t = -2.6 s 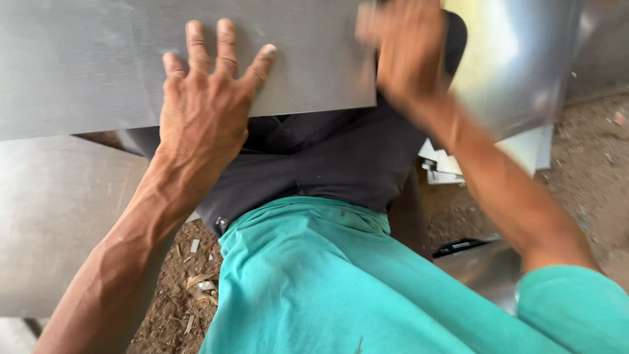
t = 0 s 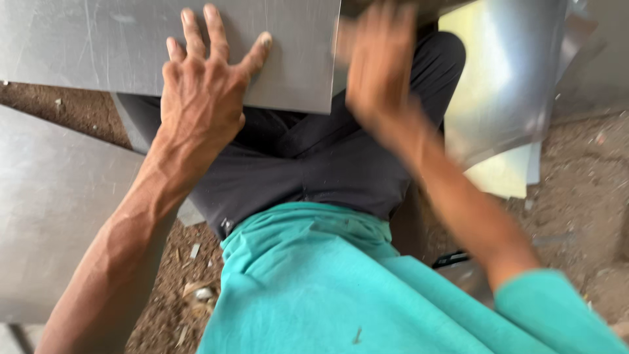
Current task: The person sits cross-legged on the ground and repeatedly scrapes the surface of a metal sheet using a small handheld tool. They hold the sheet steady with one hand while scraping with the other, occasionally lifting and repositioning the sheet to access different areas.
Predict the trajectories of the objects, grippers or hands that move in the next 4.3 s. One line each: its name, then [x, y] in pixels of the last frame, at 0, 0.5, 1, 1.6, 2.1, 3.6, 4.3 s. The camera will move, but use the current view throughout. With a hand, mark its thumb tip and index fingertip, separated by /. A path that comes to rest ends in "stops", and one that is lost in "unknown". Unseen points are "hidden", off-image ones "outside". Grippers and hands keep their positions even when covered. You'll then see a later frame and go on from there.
rectangular gray metal sheet: [162, 25] [185, 33] [157, 61] [196, 57] [199, 62] [125, 45] [123, 70]
small dark metal scraping tool: hidden [422, 73] [394, 81] [365, 89] [412, 88] hidden hidden
left hand: [223, 75]/[268, 30] [210, 135]/[237, 47] [207, 124]/[246, 71] [252, 116]/[281, 55] [246, 120]/[281, 56] [170, 135]/[216, 74] [124, 120]/[153, 128]

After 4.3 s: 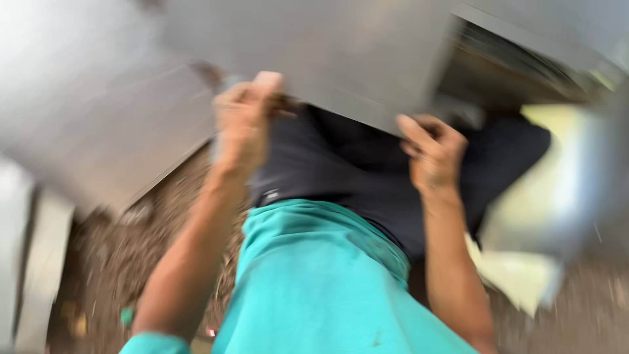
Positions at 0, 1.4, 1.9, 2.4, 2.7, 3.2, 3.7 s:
rectangular gray metal sheet: [310, 34] [204, 97] stops
rectangular gray metal sheet: [555, 20] hidden [340, 12] [344, 24] [355, 41] [359, 46] [359, 55]
small dark metal scraping tool: hidden [434, 185] [540, 78] [496, 155] [477, 190] [496, 160] [520, 171]
right hand: [397, 120]/[404, 128] [431, 184]/[433, 174] [542, 68]/[544, 65] unknown

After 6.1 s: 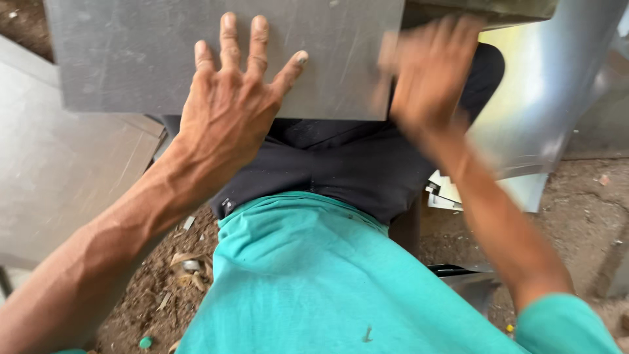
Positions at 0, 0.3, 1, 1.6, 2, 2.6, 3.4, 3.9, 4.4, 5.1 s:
rectangular gray metal sheet: [226, 25] [265, 28] [267, 26] [264, 20] [247, 11] [193, 6] outside outside [234, 15] [263, 15]
small dark metal scraping tool: hidden [429, 97] [469, 94] [431, 112] hidden hidden hidden hidden hidden [367, 84]
left hand: [253, 98]/[296, 53] [296, 92]/[347, 39] [297, 93]/[348, 43] [303, 92]/[349, 35] [271, 79]/[327, 32] [261, 77]/[306, 21] [255, 70]/outside [259, 86]/[319, 49] [257, 102]/[318, 54] [313, 93]/[369, 35]
right hand: [399, 39]/[394, 30] [421, 110]/[424, 108] [482, 100]/[473, 87] [422, 107]/[427, 98] [403, 113]/[409, 108] [366, 48]/[357, 45] [504, 69]/[482, 58] unknown

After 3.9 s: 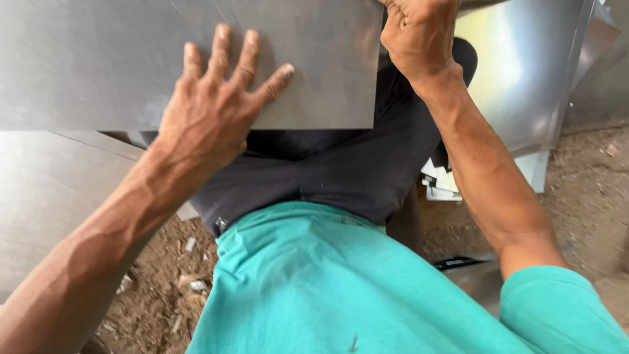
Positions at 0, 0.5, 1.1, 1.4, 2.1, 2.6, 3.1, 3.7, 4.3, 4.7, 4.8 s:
rectangular gray metal sheet: [177, 39] [201, 52] [228, 48] [234, 58] [224, 56] [174, 10] [170, 12] [189, 21] [177, 48] [173, 31] [182, 27]
small dark metal scraping tool: hidden hidden [332, 99] [459, 92] [415, 53] [377, 18] [404, 37] [439, 60] hidden hidden hidden
left hand: [236, 112]/[285, 71] [236, 127]/[286, 75] [288, 111]/[331, 51] [283, 111]/[330, 51] [285, 112]/[324, 55] [244, 91]/[286, 39] [239, 78]/[287, 39] [222, 148]/[250, 63] [211, 134]/[258, 76] [213, 131]/[258, 71] [221, 127]/[264, 60]

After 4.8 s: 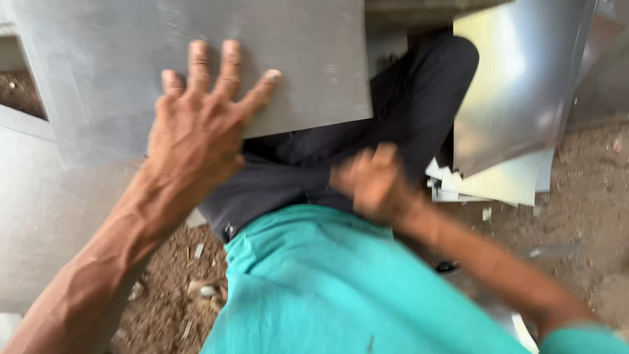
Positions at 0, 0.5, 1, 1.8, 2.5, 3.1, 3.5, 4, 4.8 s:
rectangular gray metal sheet: [192, 39] [229, 44] [235, 48] [177, 40] [177, 22] [180, 0] [24, 147] [59, 210] [59, 210]
small dark metal scraping tool: hidden [398, 91] [447, 94] [397, 76] [389, 80] [384, 82] [219, 140] [199, 154] [449, 55]
left hand: [230, 135]/[271, 69] [277, 139]/[314, 60] [278, 144]/[320, 62] [210, 119]/[264, 66] [228, 113]/[269, 70] [215, 109]/[228, 117] [95, 217]/[104, 222] [54, 139]/[77, 133] [287, 111]/[322, 25]
right hand: [340, 142]/[337, 144] [366, 85]/[371, 81] [456, 101]/[441, 89] [398, 74]/[400, 66] [368, 1]/outside [375, 85]/[370, 85] [183, 143]/[193, 135] [154, 159]/[155, 153] [440, 66]/[452, 46]

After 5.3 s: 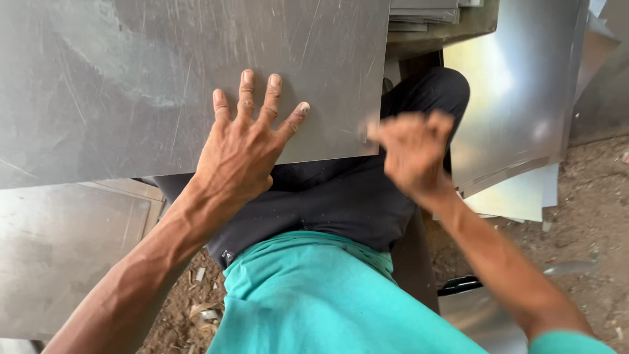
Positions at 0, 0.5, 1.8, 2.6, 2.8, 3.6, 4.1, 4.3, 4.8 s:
rectangular gray metal sheet: [182, 74] [215, 73] [220, 78] [179, 54] [177, 58] [190, 65] [176, 79] [180, 84] [193, 83]
small dark metal scraping tool: [413, 132] [406, 156] [337, 149] [374, 85] [355, 74] [437, 123] [302, 52] [307, 113] [315, 211]
left hand: [261, 171]/[304, 110] [284, 139]/[327, 80] [278, 140]/[320, 83] [258, 116]/[295, 81] [263, 120]/[297, 83] [161, 183]/[204, 122] [214, 161]/[246, 117] [220, 166]/[252, 115] [236, 162]/[267, 100]
right hand: [381, 108]/[363, 112] [400, 164]/[400, 173] [339, 147]/[347, 140] [373, 90]/[370, 86] [364, 86]/[358, 81] [444, 111]/[431, 100] [296, 35]/[289, 25] [316, 120]/[297, 114] [329, 191]/[330, 196]

